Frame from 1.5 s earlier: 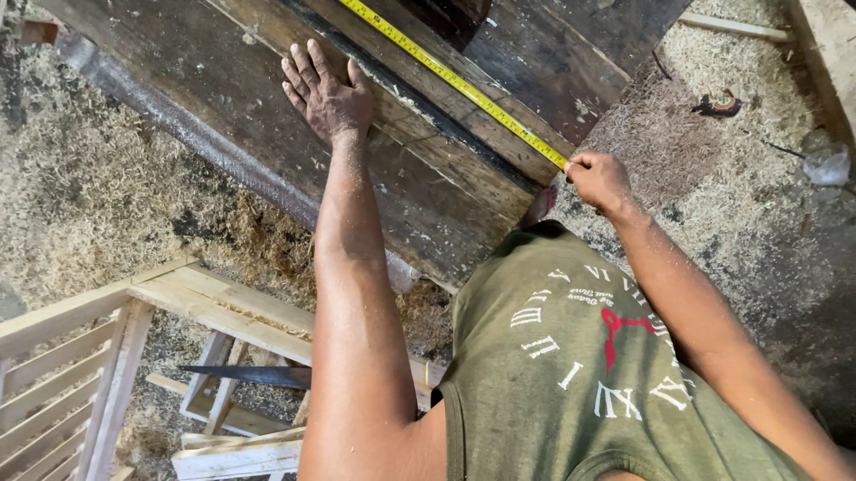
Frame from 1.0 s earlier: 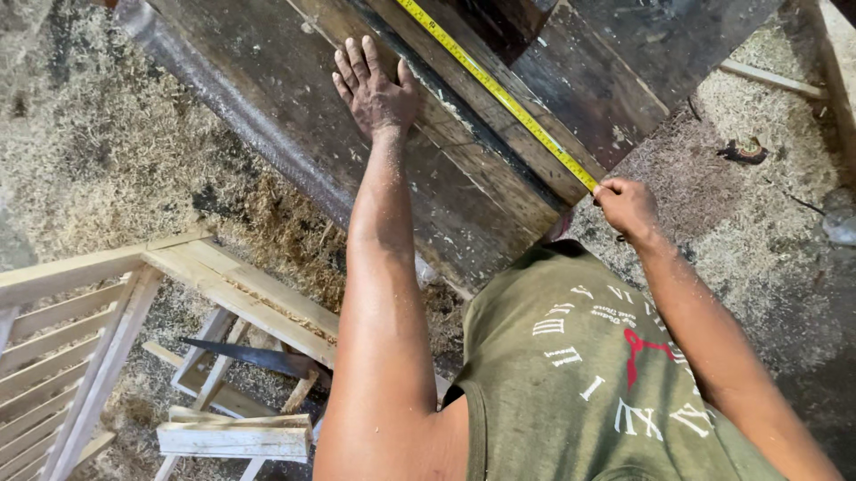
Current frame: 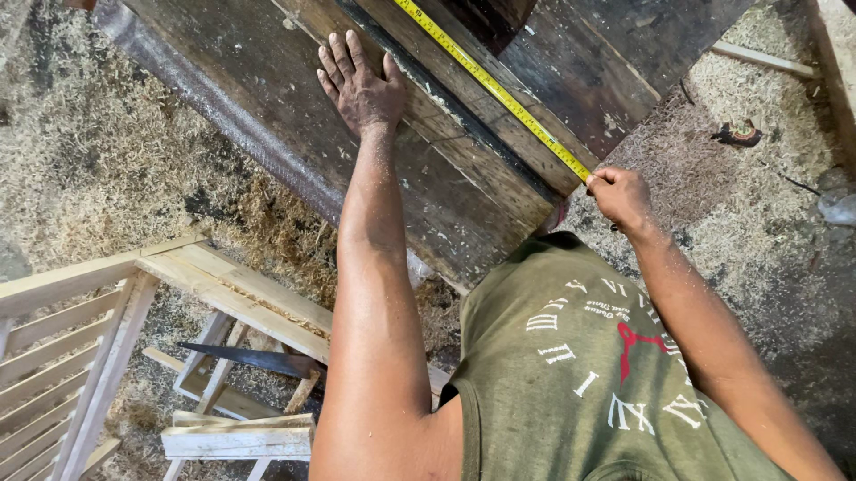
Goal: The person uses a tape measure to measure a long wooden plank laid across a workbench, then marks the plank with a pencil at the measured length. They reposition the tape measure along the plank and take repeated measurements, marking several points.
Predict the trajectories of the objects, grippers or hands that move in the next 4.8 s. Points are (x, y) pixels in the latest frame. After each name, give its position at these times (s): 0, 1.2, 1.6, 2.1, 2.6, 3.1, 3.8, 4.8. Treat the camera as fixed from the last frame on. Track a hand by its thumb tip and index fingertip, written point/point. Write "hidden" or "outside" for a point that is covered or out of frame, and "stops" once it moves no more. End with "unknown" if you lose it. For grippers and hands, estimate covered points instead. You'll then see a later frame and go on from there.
yellow tape measure: (496, 90) (496, 89) (498, 91) (496, 91) (417, 25) (402, 100) (631, 170) outside
left hand: (386, 52)/(343, 25) (385, 52)/(343, 24) (386, 52)/(343, 25) (385, 49)/(341, 22) (393, 46)/(348, 13) (403, 117)/(396, 111) (651, 145)/(667, 164) outside
right hand: (588, 179)/(589, 178) (588, 178)/(588, 179) (588, 178)/(589, 178) (587, 179)/(589, 180) (581, 178)/(581, 176) (586, 230)/(581, 227) (689, 338)/(682, 329) outside/(844, 355)

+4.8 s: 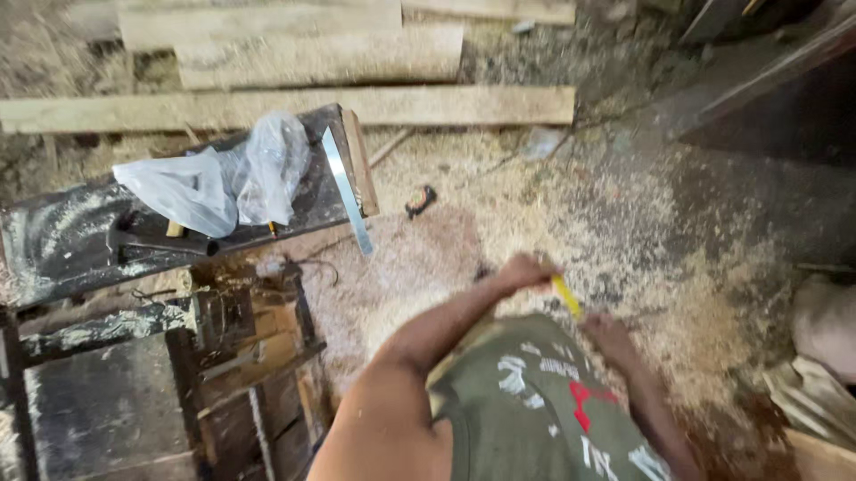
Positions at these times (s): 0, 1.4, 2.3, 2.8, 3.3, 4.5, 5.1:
yellow tape measure: (567, 297) hidden outside outside hidden (565, 240) (474, 377)
long pale wooden plank: hidden outside outside outside outside (540, 376) outside
left hand: (564, 271)/(557, 280) outside outside outside outside (574, 375)/(535, 380) outside
right hand: (578, 328)/(580, 330) (598, 65)/(596, 90) outside/(592, 14) outside outside (532, 235)/(533, 240) (433, 388)/(450, 388)

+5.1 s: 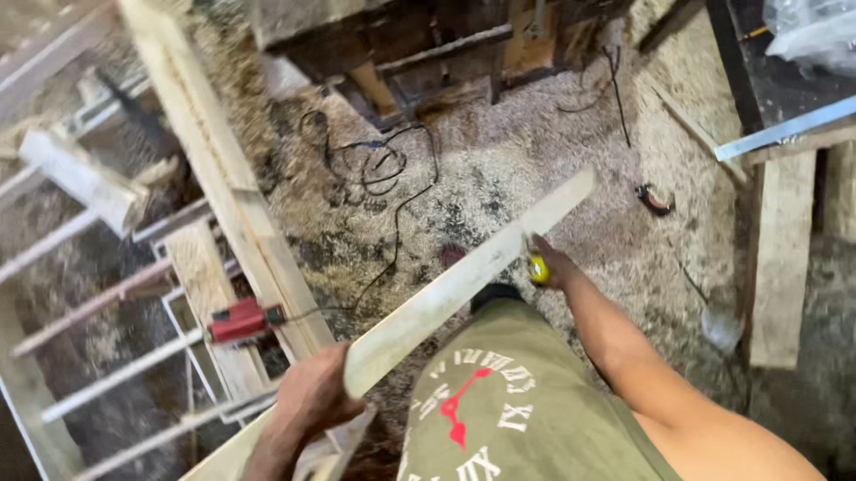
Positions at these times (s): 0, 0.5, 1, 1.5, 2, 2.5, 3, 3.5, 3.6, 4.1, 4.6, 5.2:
yellow tape measure: (538, 269) (446, 207) (411, 76) hidden hidden hidden (536, 26) outside outside outside outside outside
long pale wooden plank: (401, 331) (376, 208) (303, 27) outside outside outside outside outside outside outside (334, 0) outside
yellow pencil: (756, 32) (756, 32) (755, 33) (754, 35) (753, 36) (633, 42) outside outside outside (168, 14) (202, 9) (203, 26)
left hand: (356, 400)/(347, 345) (227, 313)/(206, 281) (189, 83)/(173, 47) (338, 7)/outside (478, 69)/(476, 52) (498, 74)/(491, 68) outside outside outside (167, 4)/(178, 4) outside/(228, 10) (207, 13)/(215, 26)
right hand: (528, 226)/(518, 243) (434, 187)/(429, 189) (405, 43)/(405, 49) (607, 135)/(606, 151) (733, 41)/(738, 59) (623, 84)/(626, 89) (522, 35)/(518, 34) outside outside outside outside outside

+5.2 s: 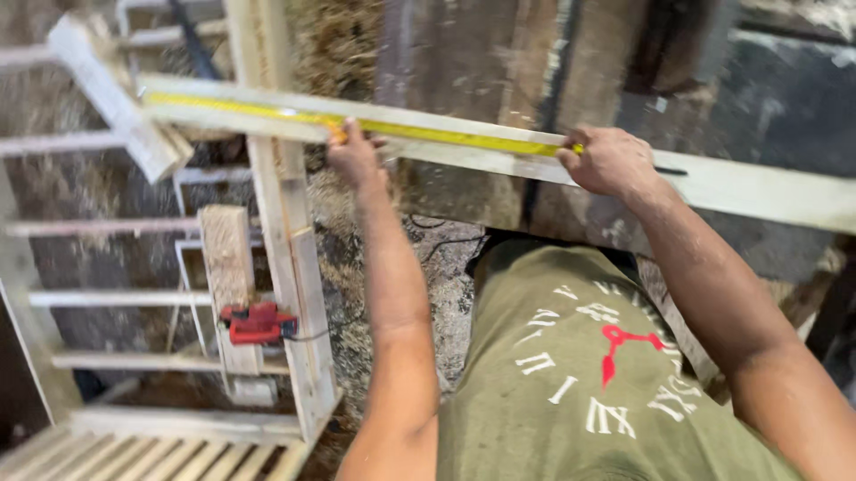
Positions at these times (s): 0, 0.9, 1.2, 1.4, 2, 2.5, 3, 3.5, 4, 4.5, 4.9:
yellow tape measure: (381, 128) (532, 155) (555, 160) (560, 158) (542, 156) (538, 153) (539, 155) (535, 155) (533, 153) (528, 151) (519, 150)
yellow pencil: (337, 132) (414, 162) (543, 207) (572, 234) (601, 231) (646, 210) (662, 199) (661, 197) (662, 197) (660, 195) (645, 190)
left hand: (346, 117)/(346, 118) (426, 159)/(429, 161) (554, 216)/(534, 190) (581, 222)/(568, 199) (619, 223)/(617, 207) (678, 201)/(670, 200) (692, 193)/(687, 189) (688, 193)/(684, 190) (692, 192)/(688, 191) (687, 193)/(683, 191) (677, 188)/(672, 185)
right hand: (561, 158)/(568, 148) (850, 217)/outside (849, 213)/(846, 200) (845, 211)/(845, 200) (839, 210)/(848, 204) (847, 210)/(851, 209) (848, 212)/outside (851, 214)/outside (845, 212)/(852, 209) stops

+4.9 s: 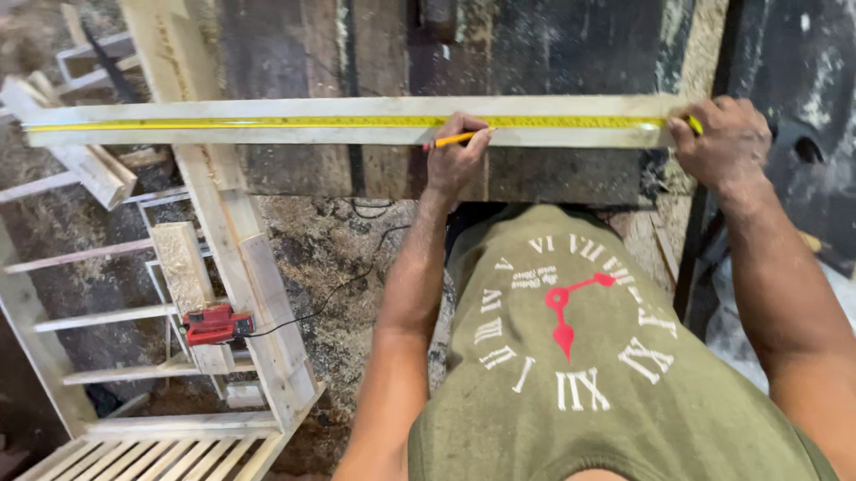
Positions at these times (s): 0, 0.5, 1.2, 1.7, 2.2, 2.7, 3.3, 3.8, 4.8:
yellow tape measure: (361, 122) (361, 124) (283, 121) (310, 128) (396, 133) (487, 128) (455, 136) (452, 137) (457, 130)
long pale wooden plank: (354, 122) (354, 122) (354, 122) (357, 116) (359, 116) (345, 121) (352, 121) (330, 121) (330, 121)
yellow pencil: (456, 139) (353, 190) (218, 172) (225, 142) (343, 138) (349, 138) (326, 139) (317, 147) (309, 170)
left hand: (485, 131)/(480, 130) (363, 161)/(369, 150) (228, 151)/(213, 144) (256, 130)/(238, 118) (374, 134)/(352, 128) (377, 130)/(370, 125) (361, 135)/(353, 129) (353, 138)/(342, 129) (310, 148)/(317, 140)
right hand: (676, 128)/(684, 126) (645, 135)/(664, 125) (509, 123)/(517, 120) (567, 126)/(578, 118) (584, 135)/(596, 123) (589, 128)/(598, 117) (540, 133)/(554, 126) (534, 134)/(550, 130) (540, 137)/(556, 133)

